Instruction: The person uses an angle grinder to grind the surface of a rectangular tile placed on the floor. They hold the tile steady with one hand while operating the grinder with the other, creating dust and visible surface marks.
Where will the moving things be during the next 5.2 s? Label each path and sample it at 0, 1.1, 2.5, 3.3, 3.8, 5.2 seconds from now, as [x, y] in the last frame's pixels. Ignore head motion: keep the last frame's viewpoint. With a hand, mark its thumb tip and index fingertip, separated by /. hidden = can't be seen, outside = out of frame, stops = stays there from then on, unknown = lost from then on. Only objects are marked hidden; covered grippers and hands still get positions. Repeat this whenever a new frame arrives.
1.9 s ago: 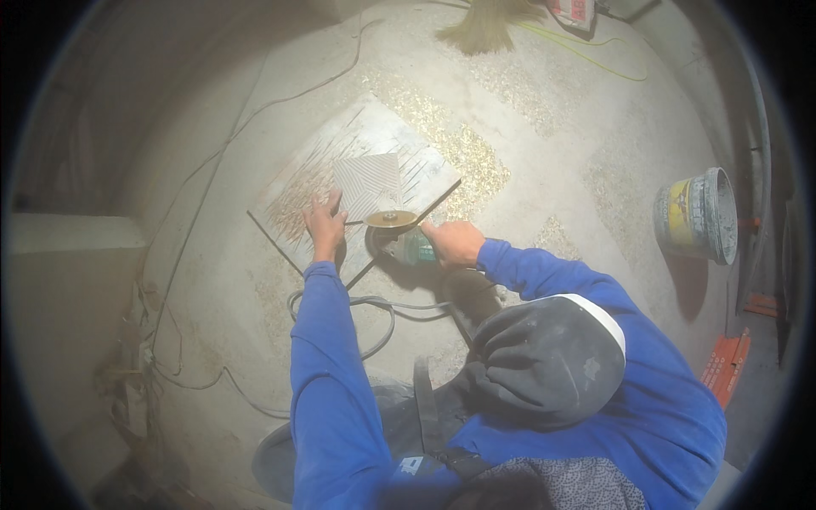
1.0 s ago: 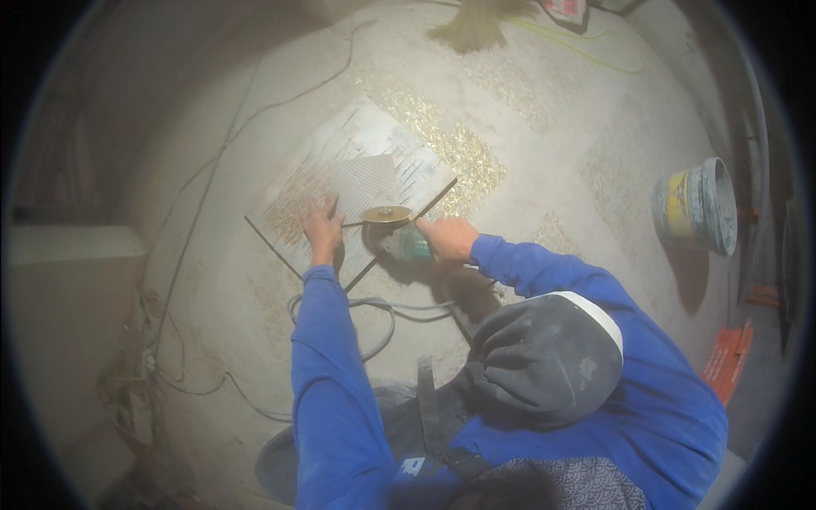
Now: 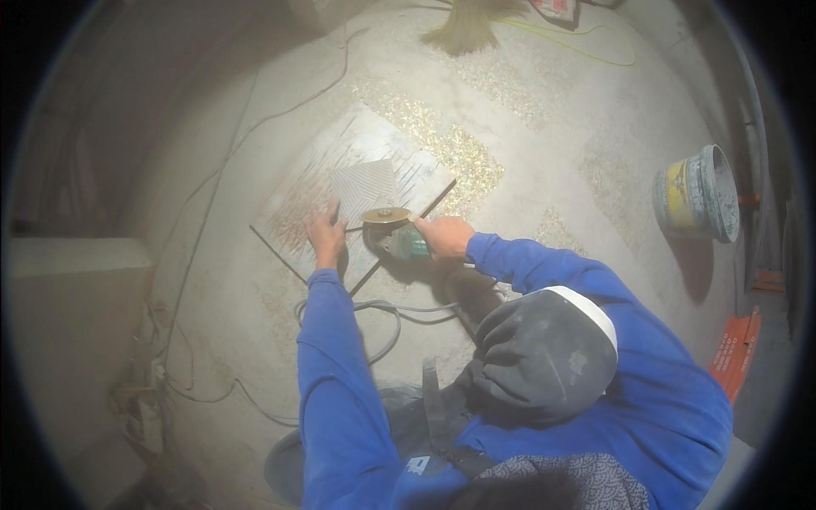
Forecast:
green angle grinder: [407, 241] [406, 240] [424, 251] [406, 243] [399, 248] [397, 235]
left hand: [346, 222]/[335, 199] [348, 223]/[336, 199] [352, 237]/[322, 192] [359, 247]/[320, 212] stops
right hand: [433, 250]/[427, 231] [430, 252]/[426, 230] [449, 264]/[441, 239] [432, 255]/[424, 230] [426, 264]/[418, 236] [422, 256]/[417, 228]

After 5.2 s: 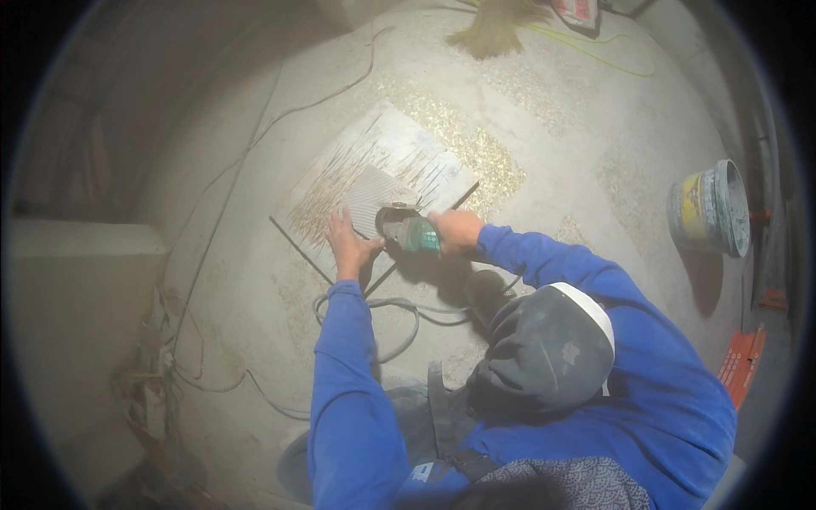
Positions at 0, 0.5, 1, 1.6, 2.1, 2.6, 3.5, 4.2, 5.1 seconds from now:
green angle grinder: [420, 233] [418, 229] [419, 229] [418, 229] [415, 229] [417, 229] [434, 224] [437, 222] [414, 222]
left hand: [381, 242]/[344, 207] [382, 241]/[344, 207] [384, 240]/[346, 206] [383, 239]/[347, 207] [380, 239]/[346, 207] [381, 237]/[345, 206] [385, 238]/[346, 203] [382, 244]/[342, 234] [381, 236]/[355, 217]
right hand: [444, 255]/[439, 227] [442, 254]/[437, 224] [444, 252]/[441, 224] [441, 250]/[437, 223] [437, 251]/[434, 222] [438, 252]/[434, 223] [448, 253]/[446, 217] [457, 245]/[455, 213] [431, 244]/[428, 215]

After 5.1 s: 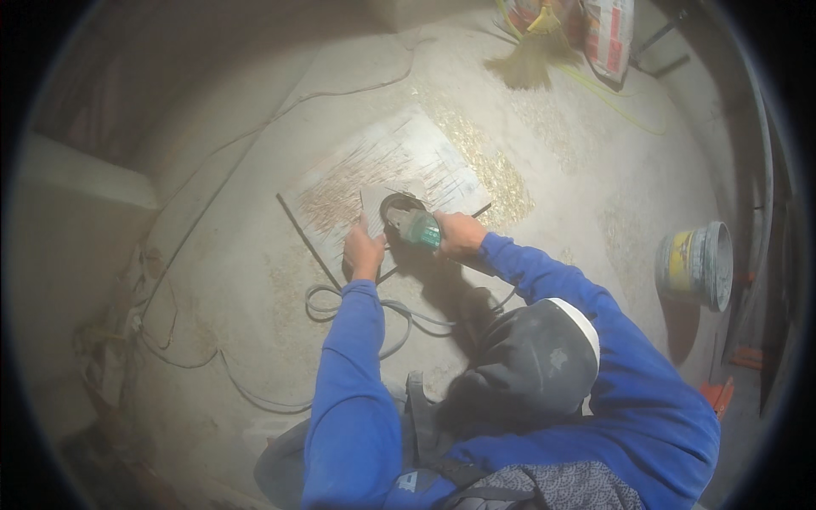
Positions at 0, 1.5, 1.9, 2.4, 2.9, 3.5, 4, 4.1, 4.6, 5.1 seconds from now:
green angle grinder: [425, 229] [425, 223] [421, 225] [420, 226] [419, 226] [430, 243] [475, 227] [484, 229] [496, 235] [498, 233]
small gray rectangular tile: [388, 208] [389, 208] [385, 208] [384, 207] [382, 206] [389, 209] [408, 215] stops
left hand: [385, 237]/[362, 214] [383, 235]/[362, 214] [388, 234]/[362, 214] [384, 235]/[362, 212] [386, 235]/[362, 214] [384, 236]/[359, 217] [413, 254]/[399, 207] [409, 254]/[402, 208] [407, 260]/[399, 209] [406, 261]/[404, 220]
right hand: [437, 254]/[439, 225] [439, 254]/[441, 221] [438, 253]/[439, 223] [439, 252]/[438, 224] [436, 253]/[437, 224] [445, 268]/[449, 237] [478, 257]/[481, 225] [484, 260]/[486, 229] [495, 262]/[494, 234] [497, 259]/[493, 233]

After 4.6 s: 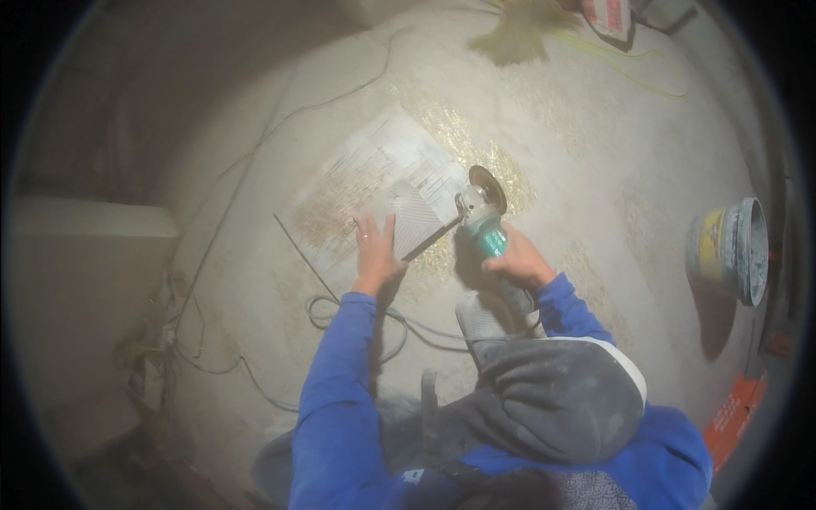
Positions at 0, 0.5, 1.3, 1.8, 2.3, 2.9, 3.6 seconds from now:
green angle grinder: [488, 233] [490, 231] [496, 233] [495, 239] [494, 242] [492, 233] [466, 228]
small gray rectangular tile: [400, 218] [398, 220] [364, 179] [360, 174] [362, 178] [397, 220] [398, 225]
left hand: [404, 264]/[389, 213] [403, 265]/[395, 224] [332, 180]/[327, 169] [324, 171]/[318, 159] [329, 180]/[321, 165] [383, 258]/[388, 242] [401, 267]/[389, 238]
right hand: [488, 264]/[488, 231] [488, 261]/[486, 231] [494, 262]/[491, 233] [494, 268]/[490, 239] [493, 274]/[488, 245] [490, 262]/[490, 226] [468, 258]/[460, 230]

